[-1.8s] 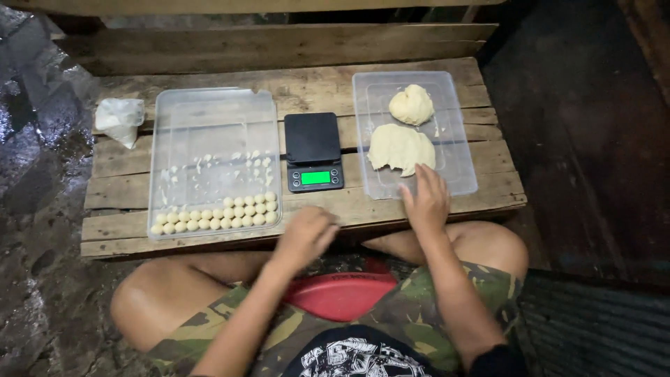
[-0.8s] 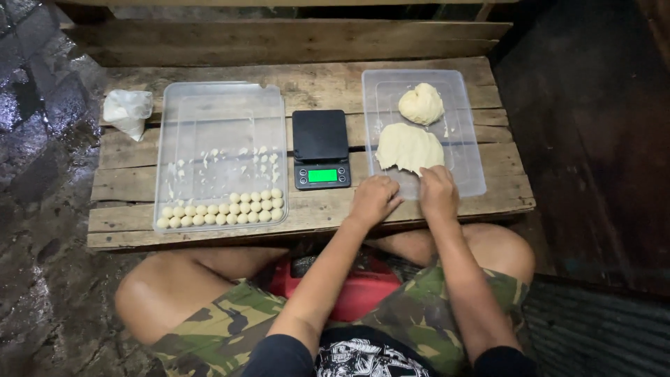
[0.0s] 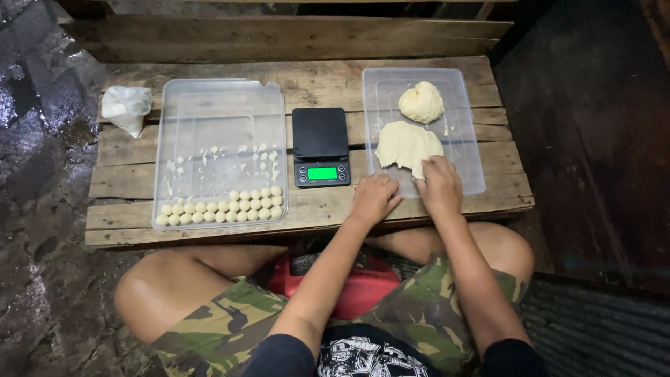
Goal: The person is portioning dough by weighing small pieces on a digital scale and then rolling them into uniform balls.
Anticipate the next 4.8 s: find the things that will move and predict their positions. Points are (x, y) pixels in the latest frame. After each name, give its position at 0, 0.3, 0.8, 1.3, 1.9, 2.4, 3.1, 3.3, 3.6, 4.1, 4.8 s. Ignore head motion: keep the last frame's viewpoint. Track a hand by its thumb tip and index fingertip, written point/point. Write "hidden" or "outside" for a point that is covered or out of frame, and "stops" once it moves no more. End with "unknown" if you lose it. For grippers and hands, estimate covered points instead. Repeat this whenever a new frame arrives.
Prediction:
small pale dough portion: hidden (418, 177) (421, 195) (352, 233) (340, 233) (344, 231) (295, 146) (305, 144) (319, 142) (320, 135) (316, 136)
left hand: (401, 198)/(391, 195) (402, 198)/(392, 195) (397, 205)/(391, 202) (356, 237)/(358, 233) (340, 237)/(340, 233) (347, 236)/(347, 234) (299, 147)/(301, 142) (322, 136)/(320, 120) (314, 144)/(311, 142) (317, 130)/(311, 119) (290, 234)/(285, 235)
right hand: (417, 181)/(422, 164) (420, 182)/(418, 176) (425, 198)/(425, 183) (352, 235)/(351, 218) (345, 238)/(347, 221) (352, 231)/(350, 229) (367, 220)/(359, 212) (364, 221)/(357, 213) (361, 224)/(354, 217) (360, 225)/(354, 218) (352, 227)/(347, 220)

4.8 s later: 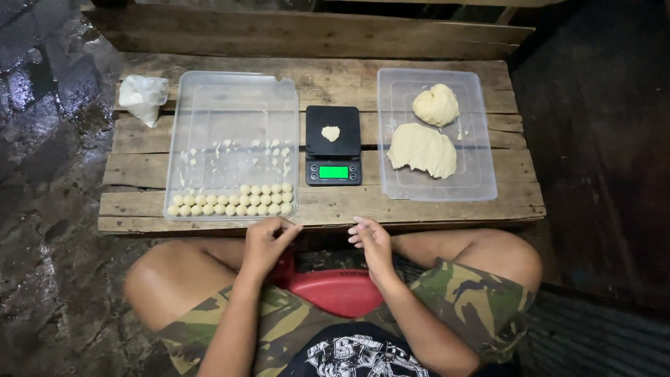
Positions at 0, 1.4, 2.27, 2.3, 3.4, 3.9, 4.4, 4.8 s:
small pale dough portion: (331, 133) (357, 192) (330, 147) (332, 147) (335, 131) (332, 138) stops
left hand: (299, 229)/(295, 230) (358, 204)/(360, 180) (337, 152)/(323, 142) (339, 151)/(325, 141) (334, 136)/(332, 130) (338, 269)/(339, 267) (338, 261)/(333, 265) (335, 258)/(330, 261)
right hand: (360, 225)/(356, 218) (360, 194)/(363, 191) (425, 155)/(436, 153) (424, 155)/(434, 155) (430, 157)/(430, 156) (435, 160)/(440, 164) (413, 188)/(425, 174) (429, 177)/(434, 172)

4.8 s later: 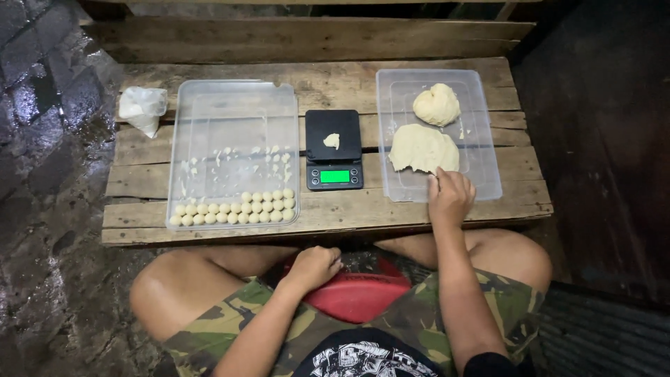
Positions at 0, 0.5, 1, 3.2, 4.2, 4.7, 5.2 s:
small pale dough portion: (332, 140) (332, 140) (333, 140) hidden (352, 264) (228, 214) hidden
left hand: (339, 262)/(334, 265) (350, 268)/(345, 263) (329, 140)/(322, 122) (354, 262)/(364, 243) (358, 261)/(361, 245) (235, 217)/(229, 206) (229, 195)/(225, 189)
right hand: (432, 177)/(437, 172) (428, 181)/(437, 169) (406, 183)/(417, 173) (363, 242)/(355, 219) (364, 269)/(382, 213) (364, 235)/(379, 202) (347, 235)/(355, 208)

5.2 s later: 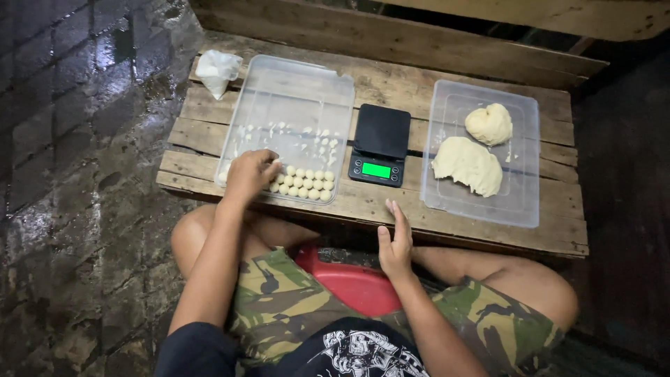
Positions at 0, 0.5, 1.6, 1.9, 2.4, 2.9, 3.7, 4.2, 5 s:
left hand: (280, 167)/(277, 160) (289, 181)/(290, 166) (317, 206)/(319, 208) stops
right hand: (382, 228)/(395, 204) (361, 209)/(369, 188) (339, 162)/(332, 157) (345, 167)/(333, 163) (364, 151)/(362, 146) (463, 158)/(471, 158) (332, 151)/(324, 136) (335, 155)/(325, 150) (374, 146)/(369, 139)

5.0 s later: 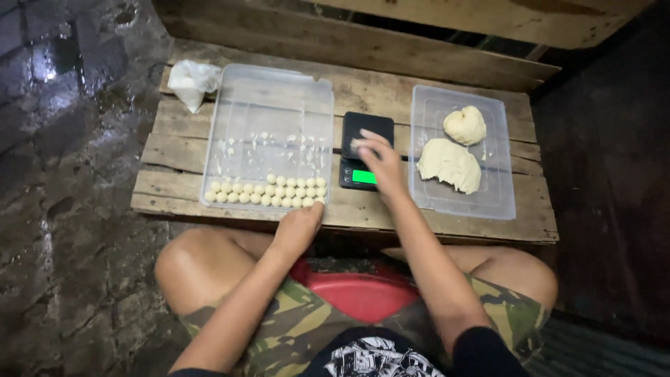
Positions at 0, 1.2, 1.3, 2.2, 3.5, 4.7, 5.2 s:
small pale dough portion: hidden hidden hidden hidden hidden (454, 211) (405, 199)
left hand: (315, 214)/(314, 217) (221, 163)/(217, 170) (203, 152)/(197, 151) (345, 205)/(339, 209) (438, 213)/(431, 212) (441, 223)/(441, 212) (418, 200)/(416, 200)
right hand: (365, 151)/(359, 144) (440, 194)/(453, 172) (436, 196)/(451, 172) (431, 183)/(429, 175) (438, 182)/(435, 181) (470, 206)/(478, 193) (453, 211)/(452, 194)

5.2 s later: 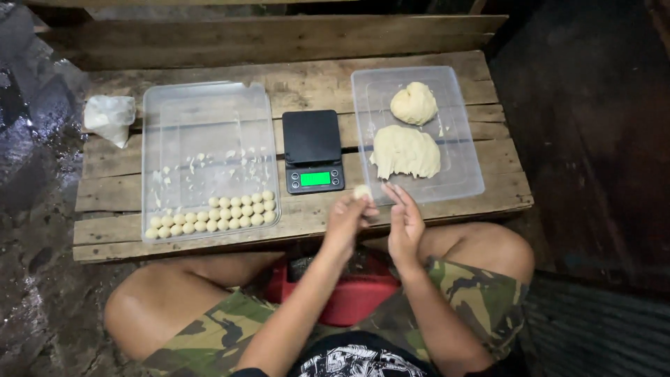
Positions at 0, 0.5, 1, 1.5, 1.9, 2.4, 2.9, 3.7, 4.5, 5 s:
small pale dough portion: (361, 193) (314, 127) stops
tiny pinch of dough: hidden hidden hidden hidden hidden (392, 183) (325, 128) (313, 140) (314, 149) (314, 149)
left hand: (367, 194)/(367, 194) (318, 161)/(317, 147) (345, 259)/(344, 258) (379, 226)/(389, 200) (376, 225)/(387, 201) (376, 221)/(389, 200) (374, 232)/(385, 208) (374, 225)/(383, 208) (372, 235)/(389, 201) (370, 236)/(389, 203)
right hand: (396, 204)/(395, 184) (402, 196)/(404, 183) (382, 177)/(386, 165) (383, 175)/(383, 171) (396, 172)/(395, 172) (393, 183)/(390, 182) (331, 134)/(323, 130) (314, 139)/(318, 137) (388, 160)/(387, 154) (411, 190)/(415, 183)

